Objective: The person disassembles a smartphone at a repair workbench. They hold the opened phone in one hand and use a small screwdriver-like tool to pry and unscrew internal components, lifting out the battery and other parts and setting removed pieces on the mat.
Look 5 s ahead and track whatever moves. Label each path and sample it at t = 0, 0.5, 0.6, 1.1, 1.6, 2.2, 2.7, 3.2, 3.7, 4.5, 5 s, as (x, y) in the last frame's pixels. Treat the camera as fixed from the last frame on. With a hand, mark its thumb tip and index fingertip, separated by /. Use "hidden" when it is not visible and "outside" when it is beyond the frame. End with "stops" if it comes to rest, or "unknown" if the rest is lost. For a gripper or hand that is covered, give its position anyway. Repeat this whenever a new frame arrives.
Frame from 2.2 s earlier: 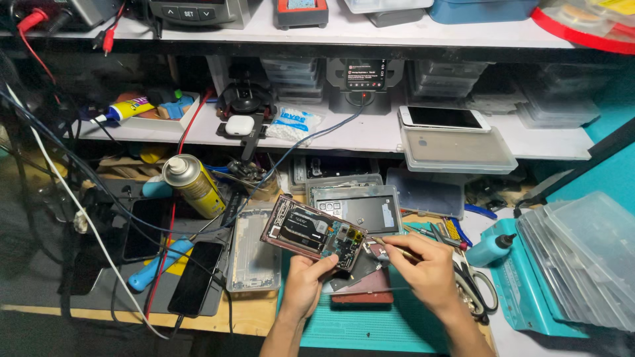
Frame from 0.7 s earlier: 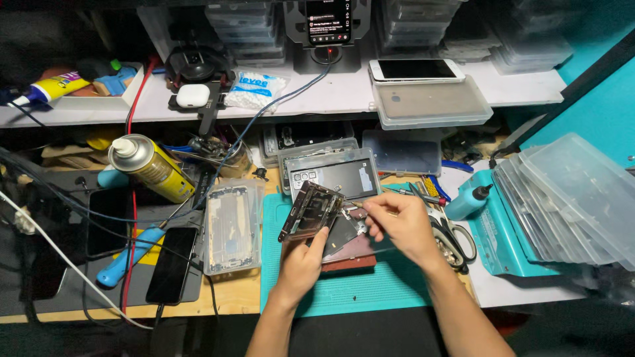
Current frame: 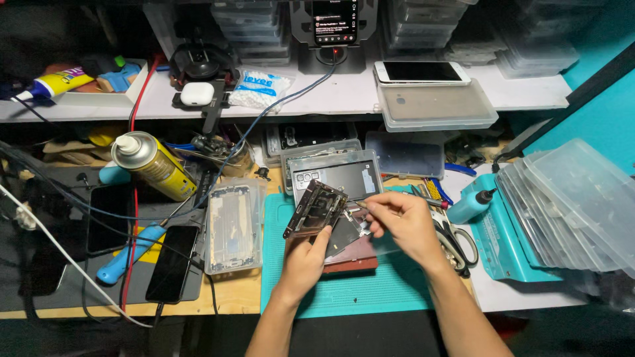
opened pink-framed smartphone: (316, 210) (319, 209) (319, 208) (321, 208) (322, 208) (316, 206) (291, 201) stops
left hand: (328, 227)/(333, 237) (330, 227)/(334, 243) (329, 226)/(333, 242) (333, 226)/(338, 240) (334, 226)/(337, 240) (332, 228)/(335, 247) (318, 224)/(322, 217) (315, 227)/(321, 218) (314, 226)/(321, 214) (315, 227)/(323, 215) (313, 227)/(322, 210)
right hand: (371, 205)/(365, 205) (377, 200)/(368, 204) (375, 201)/(367, 208) (377, 209)/(371, 200) (376, 203)/(368, 199) (373, 208)/(366, 200) (384, 211)/(376, 202) (368, 214)/(361, 204) stops

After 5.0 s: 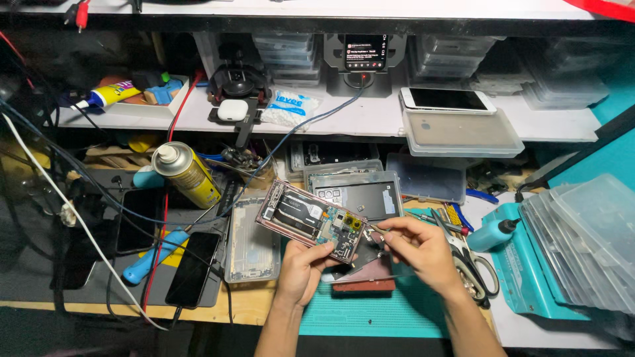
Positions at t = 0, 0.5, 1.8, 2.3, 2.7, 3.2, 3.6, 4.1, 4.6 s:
small precision screwdriver: (390, 232) (423, 211) (398, 266) stops
metal tweezers: hidden hidden (435, 233) (416, 226) (411, 233) (414, 232) (412, 236) stops
left hand: (329, 244)/(338, 226) (327, 242)/(337, 225) (343, 235)/(354, 224) (339, 241)/(348, 230) (337, 242)/(346, 232) (336, 243)/(345, 234) stops
right hand: (387, 237)/(380, 227) (423, 216)/(419, 204) (437, 231)/(420, 215) (399, 230)/(395, 219) (394, 237)/(390, 226) (397, 234)/(393, 226) (393, 239)/(388, 227) stops

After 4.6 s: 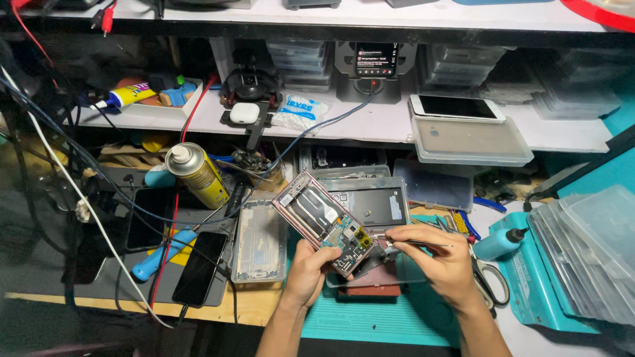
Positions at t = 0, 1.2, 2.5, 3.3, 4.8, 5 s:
metal tweezers: (417, 244) (428, 228) (388, 248) (371, 258) (383, 255) (383, 255)
left hand: (337, 249)/(347, 242) (329, 245)/(340, 231) (356, 243)/(365, 242) (348, 238)/(357, 251) (348, 241)/(363, 245) (348, 241)/(362, 245)
right hand: (400, 246)/(395, 237) (420, 230)/(416, 223) (380, 248)/(376, 235) (372, 263)/(359, 242) (374, 249)/(369, 237) (374, 251)/(368, 239)

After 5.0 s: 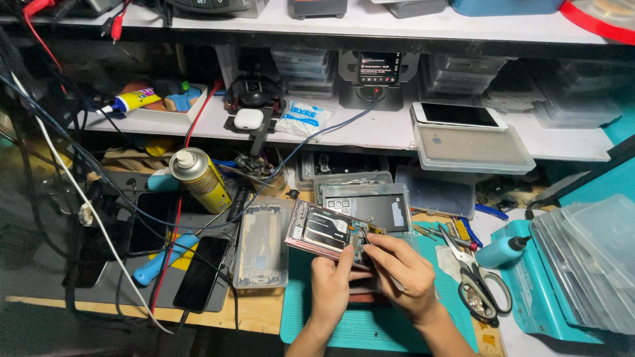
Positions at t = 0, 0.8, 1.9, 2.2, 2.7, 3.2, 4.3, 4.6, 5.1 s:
metal tweezers: (384, 262) (384, 262) (386, 272) (382, 274) (377, 275) (381, 268) (380, 273) stops
left hand: (349, 247)/(363, 251) (349, 244)/(362, 248) (351, 252)/(361, 247) (339, 245)/(355, 244) (329, 239)/(346, 237) (330, 240)/(349, 239) (329, 238)/(346, 235) (331, 241)/(345, 237) (337, 244)/(351, 244)
right hand: (375, 257)/(370, 245) (376, 257)/(372, 243) (380, 271)/(372, 259) (374, 272)/(367, 260) (370, 276)/(362, 262) (374, 266)/(367, 255) (374, 276)/(364, 259) stops

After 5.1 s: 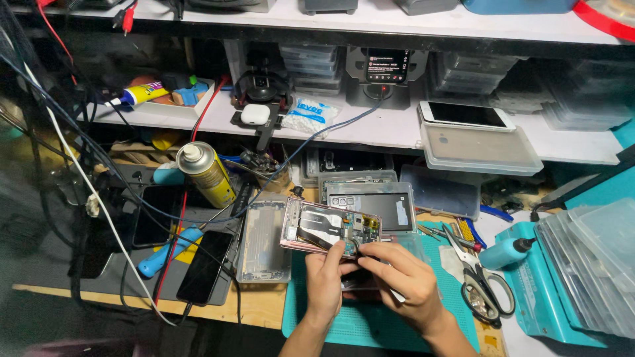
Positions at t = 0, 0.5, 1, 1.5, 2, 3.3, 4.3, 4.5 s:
opened pink-framed smartphone: (331, 229) (336, 230) (335, 230) (335, 231) (336, 231) (352, 243) (350, 254) (353, 262)
metal tweezers: (379, 272) (381, 272) (380, 271) (382, 270) (384, 268) (431, 247) (439, 240) (431, 237)
left hand: (340, 242)/(353, 242) (346, 240)/(361, 246) (347, 244)/(359, 255) (345, 241)/(360, 244) (342, 240)/(360, 241) (355, 247)/(364, 245) (346, 244)/(361, 241) (348, 246)/(365, 249)
right hand: (375, 274)/(363, 258) (376, 272)/(367, 257) (378, 274)/(367, 257) (378, 271)/(368, 256) (373, 263)/(370, 254) (411, 245)/(414, 231) (441, 233)/(423, 236) (428, 229)/(410, 234)

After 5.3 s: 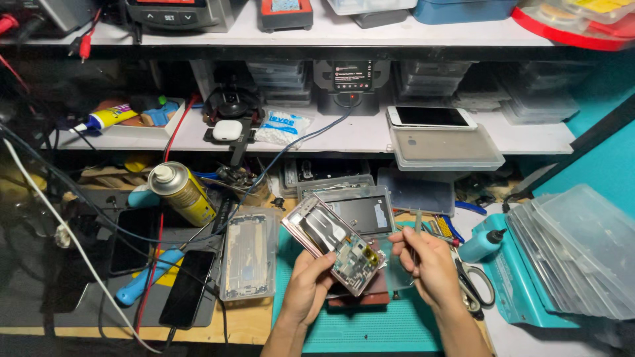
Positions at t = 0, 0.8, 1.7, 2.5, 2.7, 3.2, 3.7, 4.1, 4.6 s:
opened pink-framed smartphone: (333, 244) (319, 233) (319, 233) (306, 235) (307, 235) (299, 234) (294, 236) (295, 236) (299, 236)
metal tweezers: (418, 236) (429, 234) (407, 241) (407, 243) (399, 244) (368, 261) (370, 265) (375, 257) (380, 258)
right hand: (409, 228)/(393, 238) (443, 222)/(419, 231) (403, 242)/(402, 235) (416, 233)/(395, 239) (396, 244)/(383, 234) (371, 267)/(368, 260) (357, 269)/(352, 252) (368, 261)/(366, 249) (371, 259)/(368, 243)

